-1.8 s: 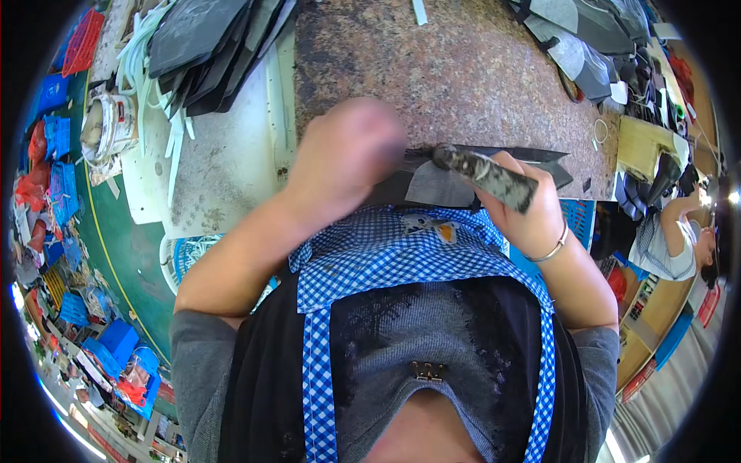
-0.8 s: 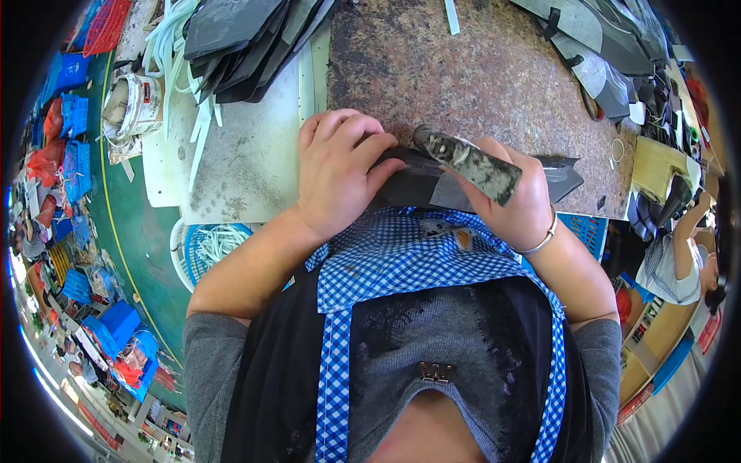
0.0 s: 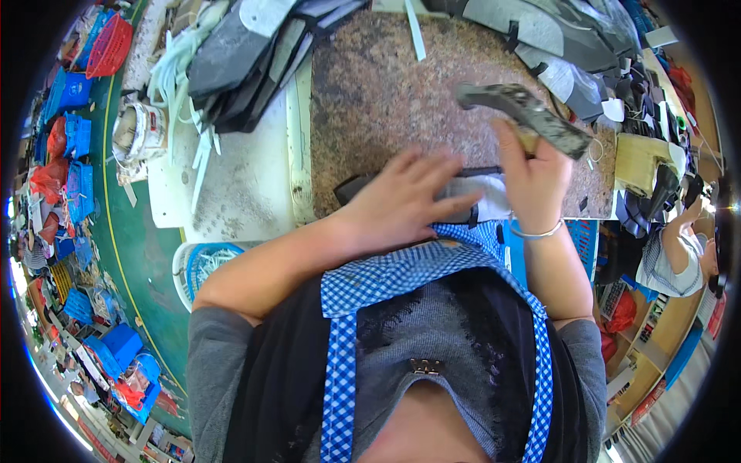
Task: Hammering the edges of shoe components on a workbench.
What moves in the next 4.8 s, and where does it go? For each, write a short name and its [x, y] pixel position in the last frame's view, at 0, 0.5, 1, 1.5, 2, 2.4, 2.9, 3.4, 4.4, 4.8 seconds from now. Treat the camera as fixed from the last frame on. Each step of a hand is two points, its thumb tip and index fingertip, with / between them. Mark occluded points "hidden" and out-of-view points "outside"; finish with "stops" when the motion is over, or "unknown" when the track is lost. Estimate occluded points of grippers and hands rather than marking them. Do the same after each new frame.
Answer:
metal hammer with wooden handle: [524, 120] [611, 181] [606, 72] [577, 24] [539, 169] [553, 211] [552, 195] [535, 190] [510, 209] [482, 222]
black and grey shoe upper: [463, 194] outside outside stops
black and grey shoe upper: hidden [524, 25] [521, 28] [492, 191] [427, 188] [436, 189] [440, 189] [439, 195] [447, 206] [441, 209]
left hand: [436, 219]/[458, 184] outside [538, 44]/[514, 8] [504, 231]/[501, 204] [477, 190]/[490, 167] [497, 184]/[509, 173] [495, 190]/[506, 178] [471, 184]/[482, 176] [443, 198]/[463, 187] [433, 200]/[445, 190]
right hand: [494, 138]/[502, 121] [601, 167]/[597, 171] [592, 67]/[599, 65] [553, 29]/[564, 38] [510, 197]/[518, 187] [541, 216]/[551, 208] [540, 202]/[556, 198] [531, 200]/[545, 198] [511, 216]/[517, 202] [490, 217]/[498, 207]

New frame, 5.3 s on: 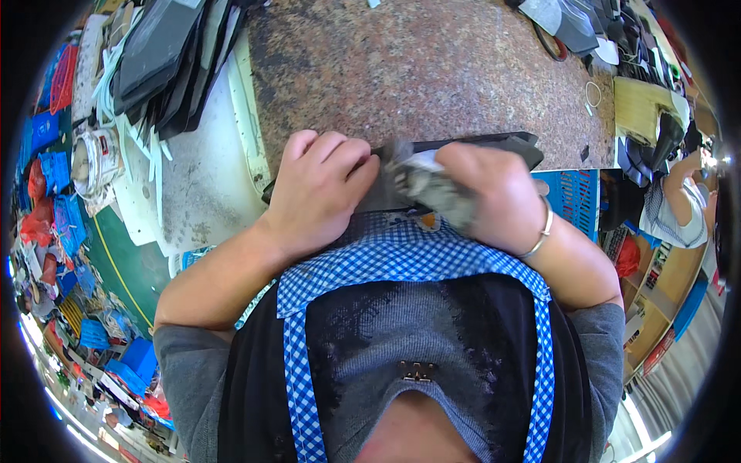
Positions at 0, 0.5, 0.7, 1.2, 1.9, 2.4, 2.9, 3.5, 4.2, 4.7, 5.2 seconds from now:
metal hammer with wooden handle: [431, 188] [402, 170] [389, 164] [361, 160] [327, 171] [549, 47] [606, 102] [563, 16] outside [541, 123] [575, 134]
black and grey shoe upper: [399, 179] [384, 184] [386, 182] [386, 181] [387, 179] [431, 161] outside outside stops
black and grey shoe upper: hidden hidden hidden hidden hidden hidden outside outside [473, 23] [412, 163] [405, 152]
left hand: [356, 178]/[371, 162] [318, 180]/[327, 167] [302, 180]/[307, 166] [300, 193]/[306, 174] [303, 199]/[296, 198] [392, 187]/[429, 147] unknown
right hand: [436, 185]/[450, 171] [395, 184]/[408, 167] [391, 180]/[401, 162] [367, 179]/[370, 161] [330, 182]/[343, 160] [521, 48]/[521, 56] [591, 95]/[588, 100] [553, 14]/[563, 27] outside [501, 161]/[509, 140] [551, 143]/[554, 126]

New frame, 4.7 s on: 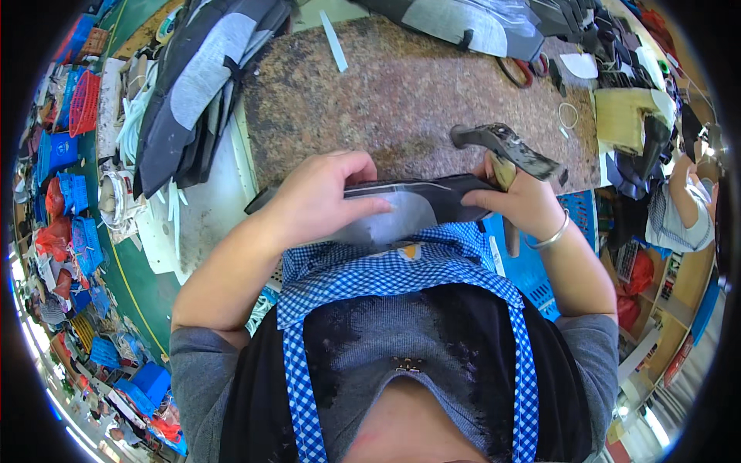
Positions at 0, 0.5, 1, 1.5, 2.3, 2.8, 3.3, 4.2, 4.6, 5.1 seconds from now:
metal hammer with wooden handle: [505, 160] [540, 164] [516, 165] [484, 181] [459, 190] [431, 220] [386, 214] [337, 228] [314, 219] [289, 198]
black and grey shoe upper: [382, 212] [381, 201] [387, 200] [385, 207] [395, 211] [381, 221] [358, 230] [345, 232] [348, 232] [351, 230]
left hand: [379, 211]/[368, 184] [445, 175]/[454, 156] [442, 188]/[460, 172] [431, 187]/[445, 176] [386, 203]/[394, 185] [360, 219]/[371, 201] [319, 224]/[325, 214] [290, 229]/[292, 211] [295, 230]/[287, 215] [296, 237]/[281, 228]
right hand: [467, 202]/[476, 180] [515, 177]/[518, 160] [499, 178]/[523, 173] [486, 187]/[505, 180] [460, 204]/[473, 194] [429, 221]/[435, 209] [380, 226]/[393, 210] [336, 230]/[345, 212] [319, 225]/[330, 204] [301, 212]/[322, 198]

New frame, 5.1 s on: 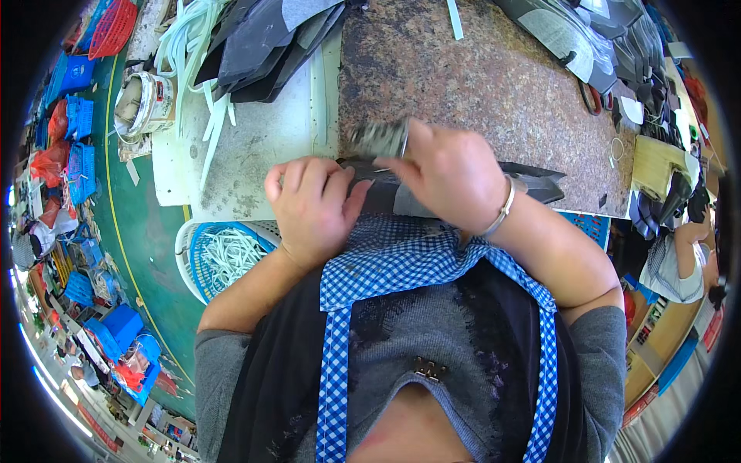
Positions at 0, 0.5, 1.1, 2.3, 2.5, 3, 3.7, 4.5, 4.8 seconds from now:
metal hammer with wooden handle: [382, 140] [645, 149] [597, 66] [650, 44] [598, 43] [586, 92] [602, 116] stops
black and grey shoe upper: [428, 193] [467, 70] outside stops
black and grey shoe upper with glue marks: hidden hidden hidden [576, 52] [535, 94] [470, 114] [458, 148] [439, 135] [449, 130]
stack of black and grey shoe uppers: hidden hidden [595, 16] [637, 34] [588, 50] [630, 75] stops
left hand: [359, 188]/[346, 173] [457, 97]/[493, 63] outside [571, 79]/[575, 43] [551, 152]/[567, 127] [477, 158]/[501, 151] [453, 206]/[472, 189] [455, 211]/[479, 210] [456, 208]/[483, 199]
right hand: [391, 159]/[419, 150] [632, 137]/[626, 141] [589, 67]/[601, 80] [641, 50]/[656, 52] [583, 45]/[596, 40] [580, 91]/[598, 82] [506, 149]/[507, 142] [475, 139]/[474, 128] [472, 142]/[475, 125]

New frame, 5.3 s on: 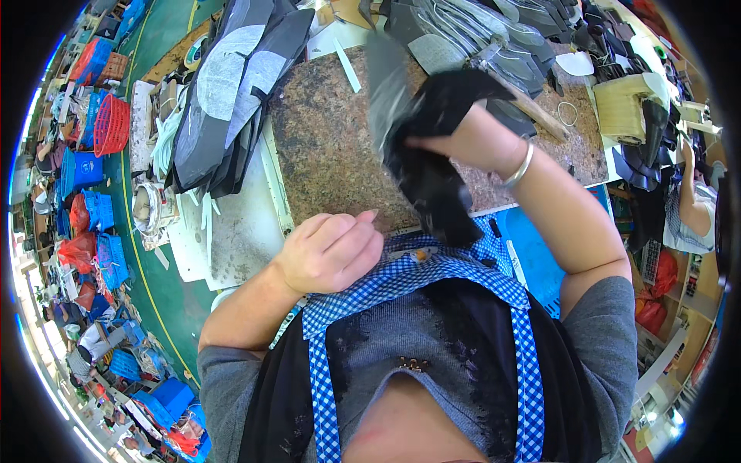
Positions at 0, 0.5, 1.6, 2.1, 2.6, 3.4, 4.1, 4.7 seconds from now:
metal hammer with wooden handle: [512, 93] [512, 93] [497, 81] [506, 186] [487, 185] [472, 172] [447, 203] [402, 191]
black and grey shoe upper with glue marks: [411, 145] [395, 167] [389, 212] [390, 213] [388, 215] [392, 219] [390, 223] [378, 232]
left hand: [366, 244]/[378, 234] [377, 235]/[391, 222] [436, 184]/[444, 164] [439, 188]/[453, 174] [433, 189]/[441, 173] [406, 204]/[415, 195] [379, 217]/[387, 200] [348, 230]/[354, 217]
right hand: [400, 154]/[400, 138] [412, 160]/[400, 150] [492, 89]/[503, 72] [502, 199]/[514, 187] [491, 195]/[507, 184] [474, 193]/[489, 185] [458, 220]/[459, 203] [420, 216]/[426, 205]

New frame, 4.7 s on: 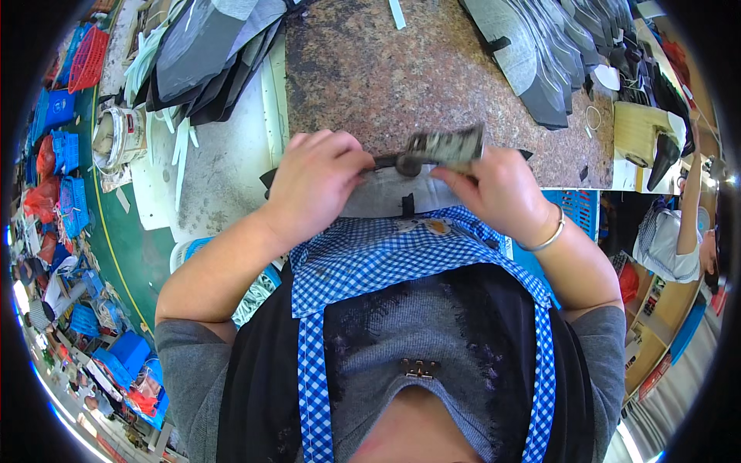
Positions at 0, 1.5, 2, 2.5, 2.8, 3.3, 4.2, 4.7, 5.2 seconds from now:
metal hammer with wooden handle: [445, 148] [438, 154] [426, 159] [403, 164] [388, 153] [631, 138] [616, 95] [553, 47] [546, 46]
black and grey shoe upper with glue marks: [396, 189] [430, 170] [433, 167] [438, 167] [440, 163] [444, 73] outside outside outside
black and grey shoe upper: [509, 44] [509, 44] [509, 44] [509, 44] [509, 44] [509, 44] [509, 44] [496, 48] [510, 120]
stack of black and grey shoe uppers: [549, 44] [549, 44] [549, 44] [549, 44] [549, 44] [549, 44] [549, 44] [539, 11] [492, 15]
left hand: [358, 180]/[369, 167] [369, 178]/[385, 159] [360, 182]/[366, 165] [358, 180]/[355, 166] [353, 186]/[349, 174] [419, 100]/[451, 63] unknown
right hand: [448, 179]/[459, 169] [455, 167]/[459, 146] [426, 178]/[435, 160] [407, 173]/[424, 153] [401, 168]/[420, 151] [618, 121]/[610, 126] [593, 88]/[599, 97] [537, 58]/[555, 58] [539, 51]/[553, 48]

